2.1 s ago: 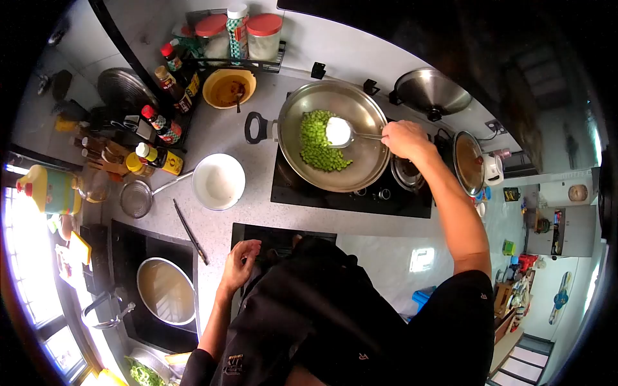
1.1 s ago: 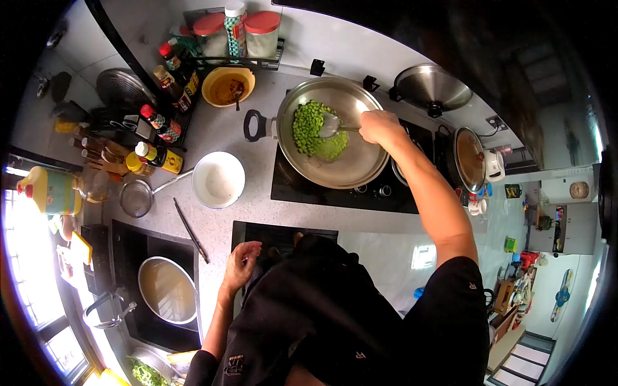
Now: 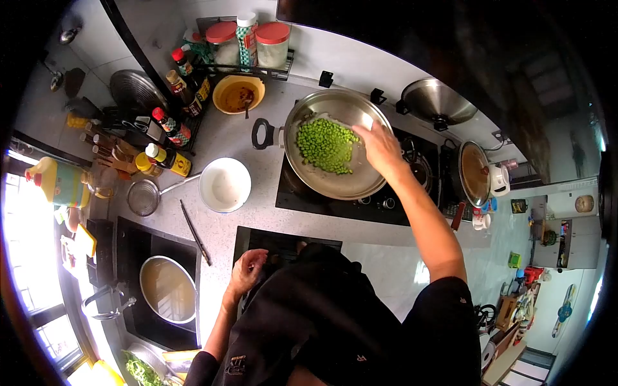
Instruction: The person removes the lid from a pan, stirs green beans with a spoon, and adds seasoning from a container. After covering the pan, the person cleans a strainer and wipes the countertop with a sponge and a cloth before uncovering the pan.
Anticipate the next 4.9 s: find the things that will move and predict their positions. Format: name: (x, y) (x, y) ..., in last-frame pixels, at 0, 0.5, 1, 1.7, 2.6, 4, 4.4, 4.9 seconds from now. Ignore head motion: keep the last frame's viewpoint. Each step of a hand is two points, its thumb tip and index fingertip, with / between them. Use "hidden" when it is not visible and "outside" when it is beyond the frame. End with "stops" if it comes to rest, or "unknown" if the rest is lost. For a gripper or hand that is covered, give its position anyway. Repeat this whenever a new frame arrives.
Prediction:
metal spatula: (346, 125) (344, 128) (358, 144) (365, 157) (330, 163) (367, 184) (343, 152) (347, 154)
green beans: (325, 145) (332, 151) (332, 155) (333, 157) (331, 160) (333, 155) stops
right hand: (373, 138)/(358, 125) (367, 155)/(360, 141) (377, 164)/(367, 150) (373, 170)/(371, 158) (362, 187)/(352, 176) (395, 207)/(388, 195) (376, 175)/(367, 164) (383, 170)/(370, 160)

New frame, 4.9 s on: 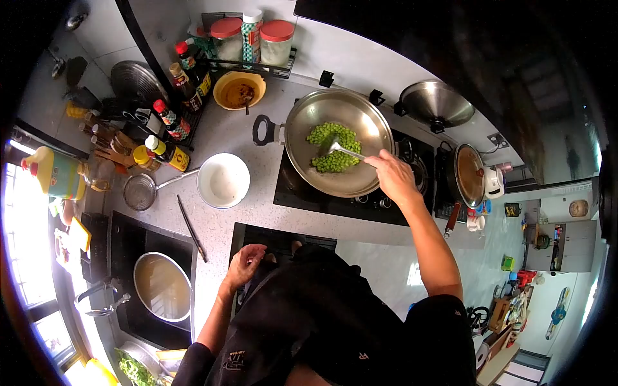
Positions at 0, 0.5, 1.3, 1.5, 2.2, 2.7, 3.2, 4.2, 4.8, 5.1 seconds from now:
metal spatula: (348, 152) (361, 152) (369, 163) (365, 170) (360, 164) (365, 171) (357, 174) (337, 141) (354, 150) (350, 133)
left hand: (261, 254)/(262, 248) (261, 248)/(263, 242) (260, 245)/(261, 238) (258, 245)/(260, 238) (259, 247)/(261, 240) (256, 248)/(258, 241) (254, 251)/(256, 245) stops
right hand: (382, 168)/(370, 159) (391, 175)/(381, 164) (393, 191)/(389, 176) (391, 195)/(386, 184) (383, 190)/(378, 177) (389, 196)/(385, 185) (386, 197)/(381, 185) (377, 151)/(365, 144) (391, 158)/(380, 154) (374, 152)/(367, 140)

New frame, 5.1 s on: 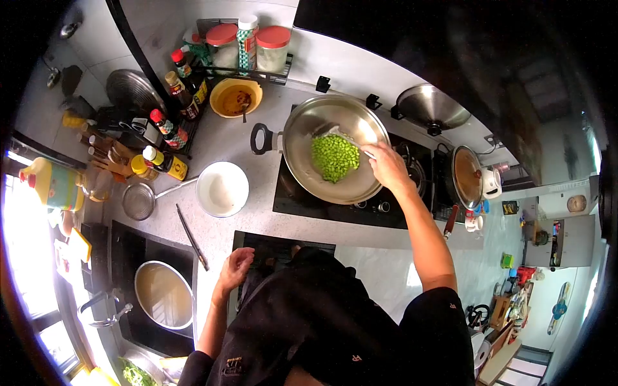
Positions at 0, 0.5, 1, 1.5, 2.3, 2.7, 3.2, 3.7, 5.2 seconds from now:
metal spatula: (349, 140) (365, 160) (373, 183) (359, 166) (357, 177) (347, 163) (222, 194) (216, 210) (222, 204)
steel wok lid with black knob: (433, 108) (433, 108) (433, 108) (433, 108) (433, 108) (433, 108) (433, 108) (433, 108) (420, 139)
left hand: (250, 258)/(252, 252) (250, 260)/(251, 254) (247, 266)/(249, 259) (245, 270)/(247, 263) (258, 263)/(260, 256) (294, 246)/(300, 234) (223, 235)/(230, 235) (226, 233)/(227, 236) (222, 244)/(229, 247)
right hand: (372, 159)/(365, 146) (383, 186)/(380, 174) (391, 213)/(388, 200) (378, 195)/(373, 182) (377, 206)/(375, 193) (364, 213)/(362, 197) (297, 232)/(299, 205) (440, 148)/(438, 147) (447, 146)/(449, 137)

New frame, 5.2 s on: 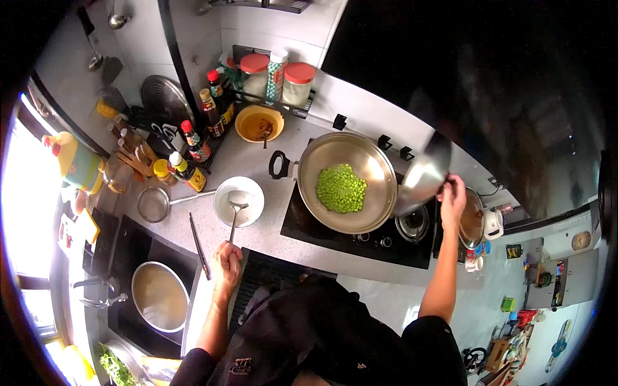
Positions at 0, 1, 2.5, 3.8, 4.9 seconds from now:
metal spatula: (235, 219) (232, 228) (231, 238) stops
steel wok lid with black knob: (423, 178) (343, 183) (341, 178) stops
long-handled metal strainer: (154, 205) (154, 205) (154, 205) (155, 204) (113, 213)
left hand: (231, 253)/(237, 257) (215, 272)/(221, 276) unknown
right hand: (447, 184)/(449, 176) (358, 174)/(359, 157) unknown

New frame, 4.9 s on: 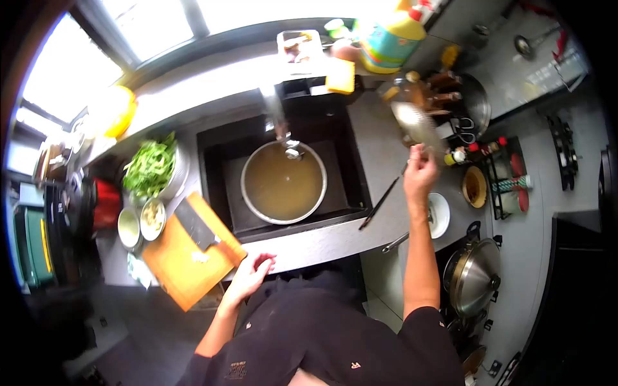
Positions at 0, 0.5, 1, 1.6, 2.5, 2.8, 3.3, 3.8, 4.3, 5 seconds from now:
long-handled metal strainer: (413, 124) (294, 191) (280, 186) (282, 191) (283, 169) (284, 163) (290, 172) (287, 171) (279, 171) (273, 165)
yellow sponge: (340, 75) (340, 75) (340, 75) (340, 75) (308, 129) (279, 130) (285, 158) (282, 160) (300, 176) (282, 171)
left hand: (270, 261)/(274, 258) (274, 261)/(285, 263) (273, 252)/(278, 251) (264, 252)/(267, 259) (275, 227)/(275, 237) (278, 220)/(276, 226) (276, 229)/(269, 231) (276, 225)/(269, 228) (274, 229)/(270, 232) (279, 222)/(277, 229)
right hand: (417, 150)/(422, 147) (299, 210)/(290, 213) (281, 200)/(271, 199) (308, 207)/(305, 206) (308, 137)/(306, 119) (288, 136)/(281, 124) (284, 157)/(283, 161) (280, 160)/(284, 159) (295, 161)/(294, 164) (278, 168)/(281, 162)

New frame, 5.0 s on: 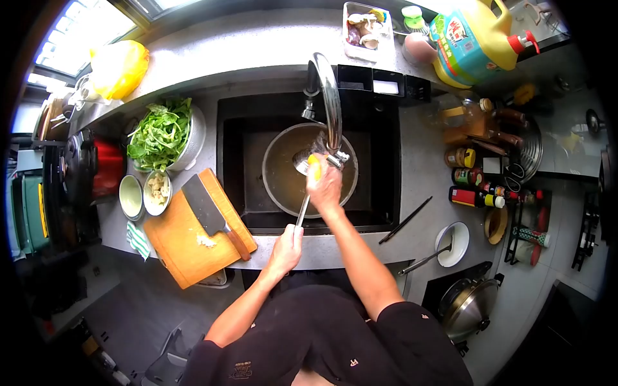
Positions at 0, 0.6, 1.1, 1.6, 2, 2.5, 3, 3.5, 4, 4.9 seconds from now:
long-handled metal strainer: (308, 163) (327, 177) (318, 168) (323, 173) (322, 170) (324, 163) (337, 155) (362, 146) (315, 162) (279, 180)
yellow sponge: (315, 170) (319, 151) (346, 163) (325, 152) (313, 185) (316, 175) (320, 204) (364, 220) (348, 183) (369, 157)
left hand: (302, 228)/(297, 234) (304, 241)/(298, 243) (289, 232)/(291, 247) (311, 226)/(316, 234) (306, 223)/(311, 232) (308, 220)/(310, 230) (304, 194)/(313, 206) (345, 167)/(341, 174) (286, 208)/(284, 216) (259, 260)/(259, 256)
right hand: (312, 166)/(316, 158) (312, 152)/(317, 155) (341, 144)/(333, 145) (322, 158)/(336, 140) (318, 190)/(311, 183) (316, 180)/(320, 167) (324, 194)/(318, 186) (377, 214)/(368, 195) (355, 173)/(352, 162) (364, 154)/(362, 155)

